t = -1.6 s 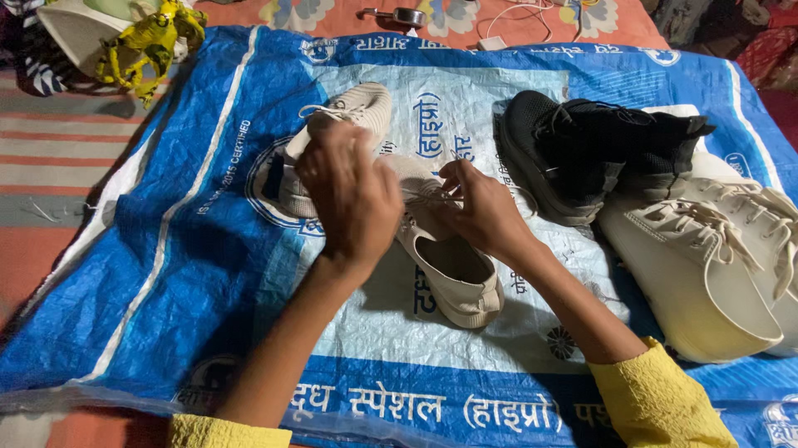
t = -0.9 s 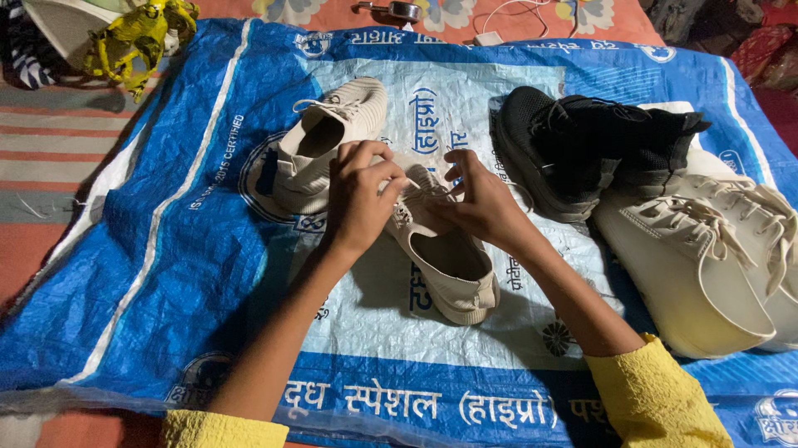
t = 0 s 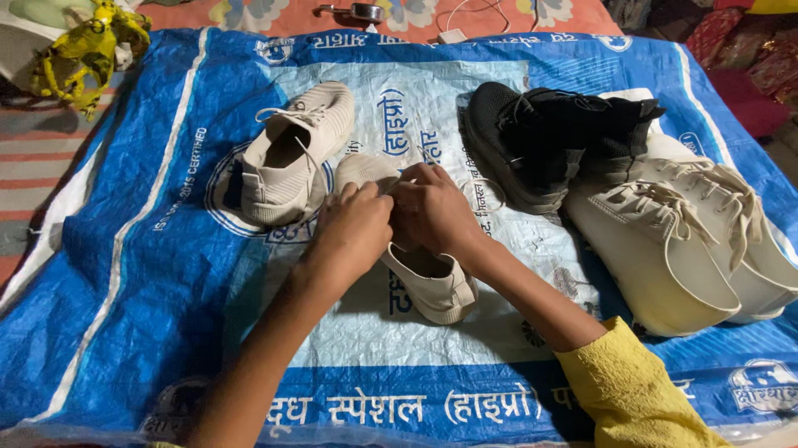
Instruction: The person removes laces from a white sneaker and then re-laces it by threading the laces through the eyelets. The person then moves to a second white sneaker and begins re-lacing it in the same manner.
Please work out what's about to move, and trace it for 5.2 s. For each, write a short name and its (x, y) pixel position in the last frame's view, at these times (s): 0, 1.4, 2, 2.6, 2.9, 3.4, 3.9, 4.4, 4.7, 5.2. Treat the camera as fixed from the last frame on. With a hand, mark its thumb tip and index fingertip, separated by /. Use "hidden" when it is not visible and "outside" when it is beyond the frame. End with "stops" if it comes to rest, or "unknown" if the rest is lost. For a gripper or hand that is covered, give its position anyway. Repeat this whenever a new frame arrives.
white shoelace: (394, 204) (376, 231) (378, 222) (378, 218) (376, 211) (374, 201) (392, 193) (379, 197) stops
left hand: (384, 224)/(381, 216) (381, 181)/(383, 141) (374, 209)/(372, 197) (376, 209)/(375, 203) stops
right hand: (402, 213)/(393, 196) (393, 217)/(383, 202) (385, 223)/(377, 200) (393, 215)/(385, 201) (401, 201)/(399, 188) (385, 214)/(382, 191) (412, 182)/(413, 176) (393, 209)/(385, 194) (396, 204)/(388, 194) (391, 202)/(388, 192)

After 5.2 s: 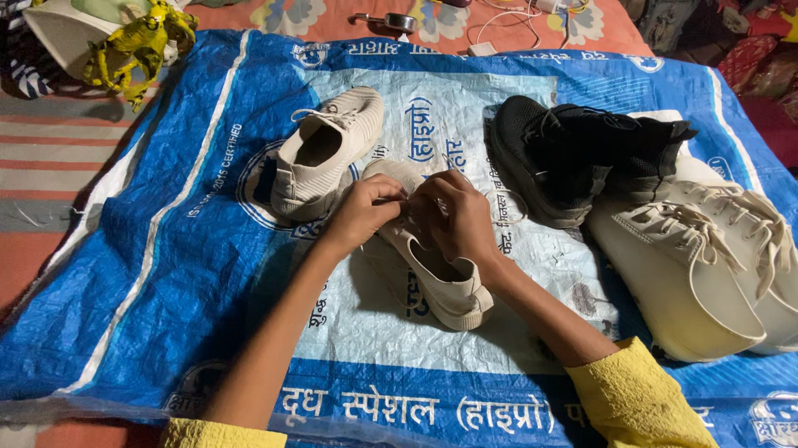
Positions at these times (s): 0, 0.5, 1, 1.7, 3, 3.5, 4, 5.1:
white shoelace: (409, 202) (411, 201) (410, 201) (411, 201) (416, 202) (419, 202) (427, 199) (412, 203)
right hand: (420, 205)/(417, 196) (424, 200)/(422, 191) (424, 202)/(422, 192) (425, 203)/(425, 193) (428, 203)/(431, 193) (438, 201)/(434, 190) (450, 193)/(446, 184) (420, 211)/(418, 197)

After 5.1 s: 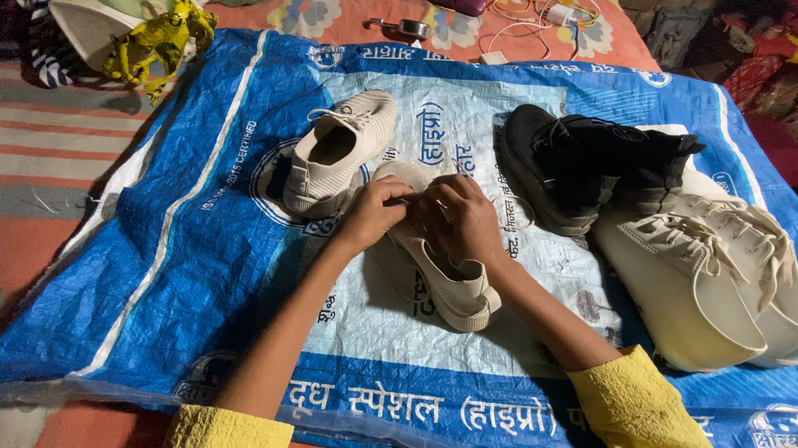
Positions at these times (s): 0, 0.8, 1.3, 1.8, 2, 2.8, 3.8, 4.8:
white shoelace: (419, 202) (428, 201) (437, 197) (435, 201) (434, 198) (427, 201) (438, 196) (455, 195)
right hand: (428, 210)/(426, 196) (441, 204)/(447, 191) (463, 177)/(466, 181) (448, 195)/(462, 161) (429, 206)/(437, 177) (430, 211)/(430, 197) (461, 189)/(459, 179) (501, 164)/(497, 165)

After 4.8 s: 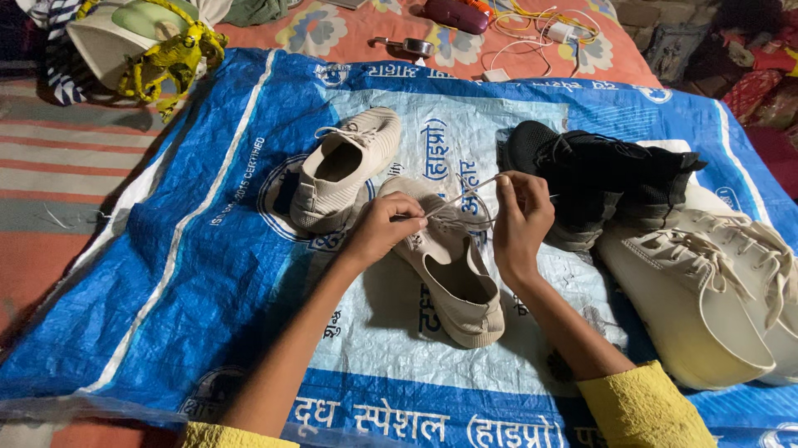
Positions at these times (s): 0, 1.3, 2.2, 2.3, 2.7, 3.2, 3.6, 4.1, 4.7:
white shoelace: (459, 209) (446, 219) (424, 218) (424, 218) (427, 217) (429, 217) stops
right hand: (504, 179)/(500, 179) (468, 196)/(476, 171) (440, 233)/(434, 217) (444, 236)/(436, 215) (451, 238)/(444, 211) (455, 219)/(450, 207) (451, 217)/(448, 207) (452, 215)/(452, 207) (458, 219)/(453, 205)

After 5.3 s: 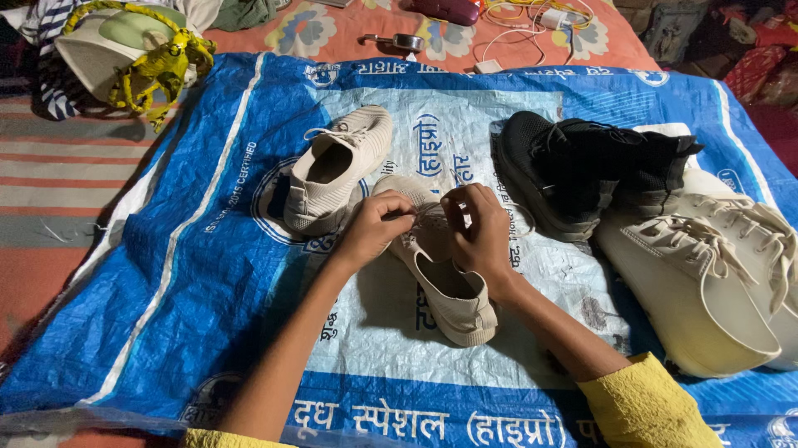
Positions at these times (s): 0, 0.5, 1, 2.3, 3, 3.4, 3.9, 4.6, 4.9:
white shoelace: (431, 212) (447, 214) (457, 216) (456, 216) (423, 214) (421, 222) (417, 219) (422, 221) (430, 217)
right hand: (450, 205)/(450, 201) (479, 202)/(472, 175) (484, 296)/(472, 268) (483, 327)/(470, 312) (424, 228)/(423, 197) (421, 239)/(412, 215) (423, 224)/(423, 215) (442, 219)/(437, 206) (447, 211)/(448, 202)

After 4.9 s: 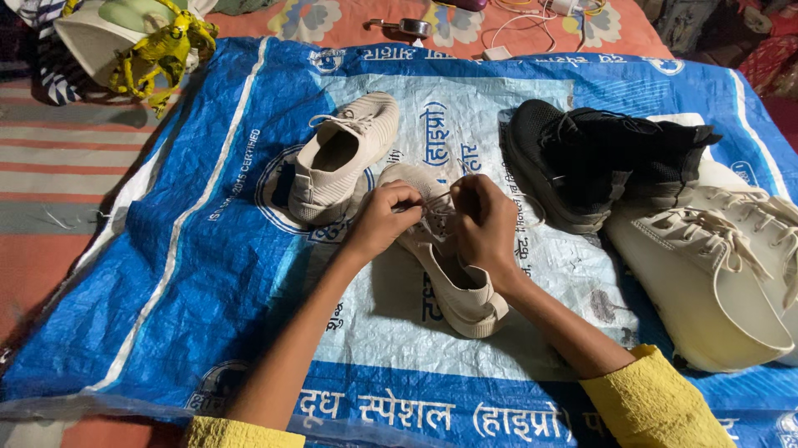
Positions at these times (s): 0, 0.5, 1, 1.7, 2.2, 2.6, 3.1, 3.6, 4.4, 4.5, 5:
white shoelace: (439, 205) (448, 204) (452, 204) (423, 209) (427, 208) (428, 207) (430, 207) (418, 203) (414, 198) stops
left hand: (419, 212)/(419, 210) (423, 210)/(423, 210) (424, 210)/(424, 211) (416, 210)/(421, 204) (420, 214)/(421, 208) (421, 210)/(423, 207) (424, 205)/(428, 201) (414, 206)/(413, 204) (407, 206)/(410, 199) stops
right hand: (457, 200)/(458, 190) (483, 180)/(480, 187) (503, 181)/(498, 189) (424, 220)/(423, 199) (441, 214)/(434, 206) (442, 213)/(440, 204) (441, 210)/(445, 205) (426, 215)/(424, 201) (412, 205)/(421, 201) (415, 205)/(425, 202) (424, 202)/(426, 194)

